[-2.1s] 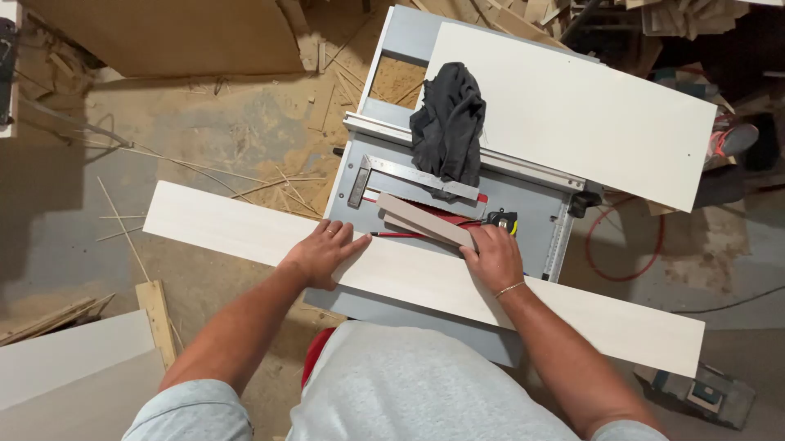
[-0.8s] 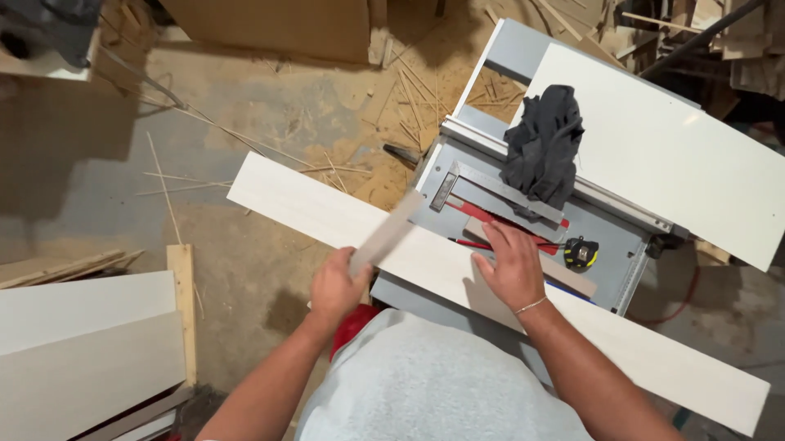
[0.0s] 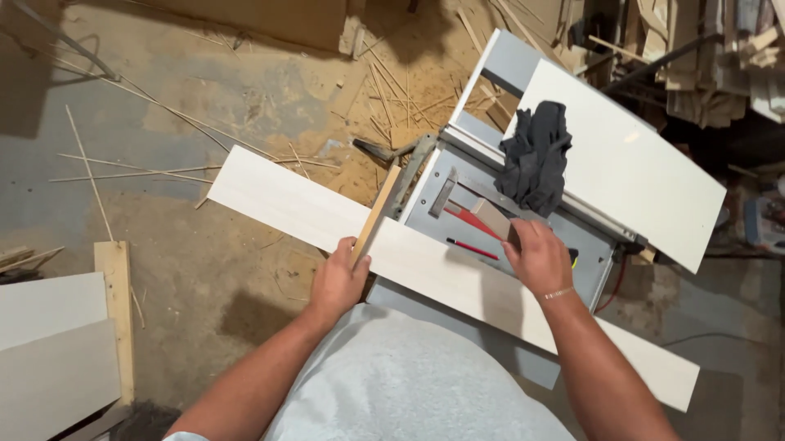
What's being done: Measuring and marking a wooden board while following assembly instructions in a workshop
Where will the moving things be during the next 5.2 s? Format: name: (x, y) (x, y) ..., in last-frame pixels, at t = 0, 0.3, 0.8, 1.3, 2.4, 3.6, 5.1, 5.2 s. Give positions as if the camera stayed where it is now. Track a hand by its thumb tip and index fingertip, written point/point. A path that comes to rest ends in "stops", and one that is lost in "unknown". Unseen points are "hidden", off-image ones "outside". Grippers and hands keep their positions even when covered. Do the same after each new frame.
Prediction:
short wooden strip: (373, 220) (385, 217) (382, 228) (371, 238) (360, 251) stops
short wooden strip: (518, 238) (426, 235) (389, 232) (378, 241) (369, 255) stops
left hand: (368, 259)/(356, 245) (399, 267)/(371, 243) (370, 278)/(358, 255) (368, 278)/(346, 264) (352, 285)/(351, 278) (358, 273)/(356, 271) stops
right hand: (505, 248)/(514, 227) (426, 225)/(434, 217) (392, 225)/(396, 220) (394, 190)/(406, 172) (392, 185)/(390, 174) stops

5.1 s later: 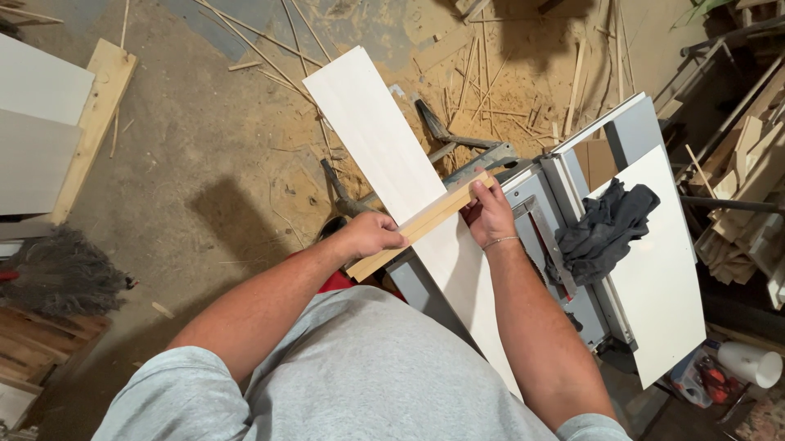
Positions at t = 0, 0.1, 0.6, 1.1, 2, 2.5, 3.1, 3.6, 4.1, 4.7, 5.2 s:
short wooden strip: (418, 223) (418, 223) (419, 224) (418, 223) (447, 204) (447, 204) (444, 206) (448, 205) (445, 211) stops
short wooden strip: (423, 229) (423, 229) (424, 230) (423, 229) (452, 209) (452, 210) (448, 212) (451, 211) (449, 218) stops
red pencil: (511, 276) (511, 276) (511, 276) (511, 276) (511, 276) (511, 276) (507, 277) (536, 255) (505, 253) (505, 252) (442, 298)
left hand: (407, 245)/(398, 241) (407, 245)/(398, 240) (406, 246)/(397, 240) (407, 237)/(395, 236) (437, 229)/(432, 217) (436, 229)/(429, 221) (433, 228)/(428, 219) stops
right hand: (475, 181)/(480, 170) (475, 180)/(481, 169) (474, 181)/(480, 170) (480, 179)/(480, 171) (452, 227)/(450, 220) (464, 233)/(467, 224) (507, 281)/(513, 278) (518, 252)/(522, 253) (473, 247)/(476, 230) (466, 242)/(472, 223) (404, 290)/(399, 275)

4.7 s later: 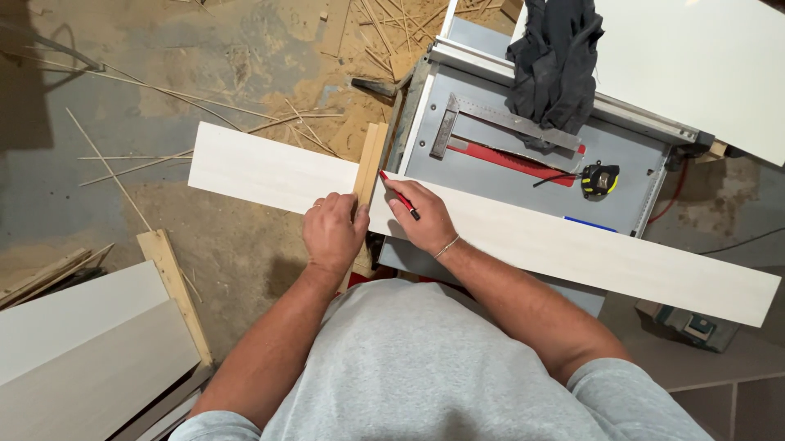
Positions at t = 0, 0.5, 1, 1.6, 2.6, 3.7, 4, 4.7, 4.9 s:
short wooden strip: (361, 192) (362, 193) (347, 212) (345, 207) (362, 192) (307, 211) (341, 209) (426, 239) (456, 255)
short wooden strip: (369, 194) (371, 194) (356, 214) (353, 209) (371, 193) (316, 212) (352, 213) (436, 247) (465, 265)
red pencil: (400, 196) (387, 271) (426, 233) (481, 245) (455, 249) (484, 230) (493, 243) (543, 190) (573, 220)
left hand: (364, 208)/(354, 199) (365, 208)/(355, 199) (326, 204)/(318, 196) (345, 246)/(320, 226) (372, 234)/(345, 213) (322, 257)/(303, 243) (342, 257)/(328, 243) (412, 282)/(397, 268) (450, 281)/(446, 266)
right hand: (393, 201)/(384, 182) (373, 279)/(364, 269) (409, 236)/(410, 238) (474, 248)/(496, 260) (447, 253)/(459, 258) (480, 235)/(480, 232) (488, 247)/(487, 246) (544, 193)/(546, 184) (555, 208)/(556, 190)

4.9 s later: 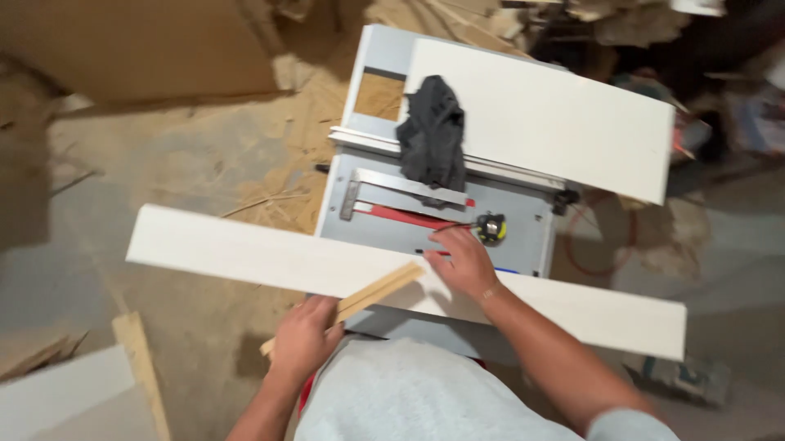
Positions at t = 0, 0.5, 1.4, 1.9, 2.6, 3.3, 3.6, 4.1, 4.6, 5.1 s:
short wooden strip: (348, 303) (360, 348) outside outside outside outside outside outside outside hidden
short wooden strip: (352, 310) (364, 358) outside outside outside outside outside outside outside hidden
left hand: (338, 326)/(335, 313) (360, 359)/(357, 354) outside outside outside outside outside outside outside outside
right hand: (426, 253)/(430, 238) (410, 344)/(413, 328) outside outside outside outside outside outside outside outside

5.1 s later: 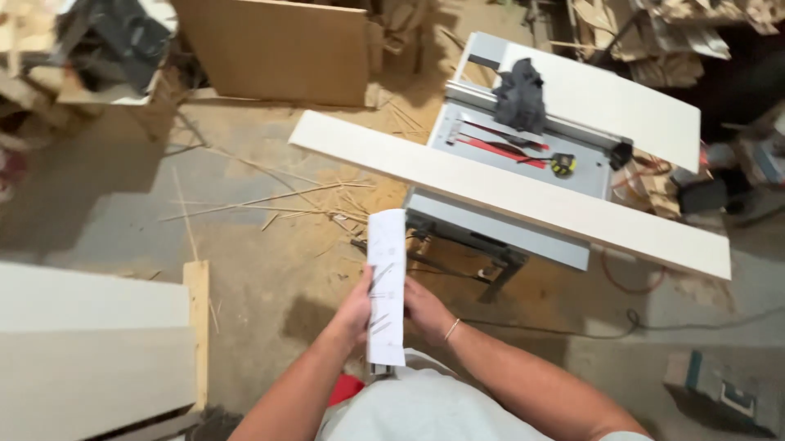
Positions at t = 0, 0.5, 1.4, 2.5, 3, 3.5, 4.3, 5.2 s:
white instruction sheet: (386, 288) (469, 217) (467, 180) (459, 167) (459, 171) stops
metal drawer slide: (333, 383) (468, 205) (483, 157) (488, 142) (483, 145) (477, 144) (458, 137) (422, 138)
left hand: (372, 268)/(397, 276) (451, 190)/(468, 217) (455, 171)/(450, 183) (478, 187)/(463, 173) (467, 187)/(452, 178) (465, 189)/(448, 182) (457, 177)/(440, 183) (423, 171)/(419, 174)
right hand: (387, 288)/(379, 277) (468, 202)/(466, 209) (481, 151)/(482, 163) (493, 173)/(495, 168) (494, 177)/(495, 172) (493, 141)/(493, 131) (485, 137)/(484, 129) (436, 129)/(438, 127)

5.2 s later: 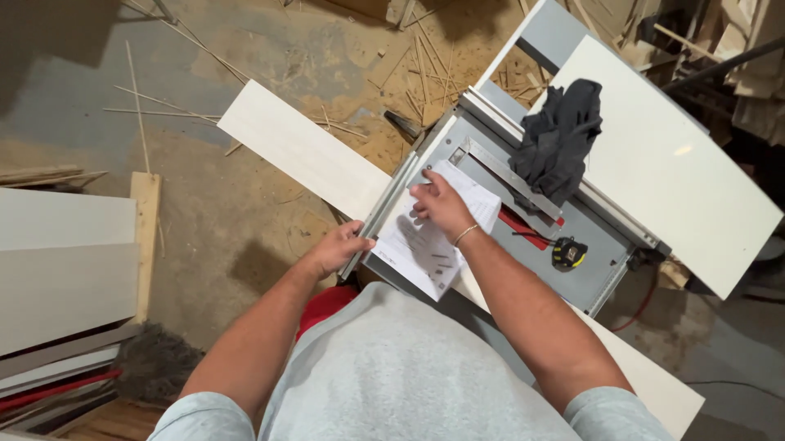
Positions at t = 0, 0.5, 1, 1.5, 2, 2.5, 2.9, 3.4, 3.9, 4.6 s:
metal drawer slide: (379, 216) (373, 213) (375, 202) (377, 201) stops
left hand: (376, 242)/(373, 236) (361, 237)/(359, 238) (356, 230)/(354, 237) (351, 229)/(352, 225) (354, 226)/(355, 226) (356, 226)/(357, 226) (352, 224)/(352, 226) (356, 238)/(351, 216) (357, 237)/(350, 222) (360, 235)/(350, 225)
right hand: (412, 189)/(424, 173) (403, 161)/(411, 164) (404, 158)/(409, 156) (409, 157)/(410, 148) stops

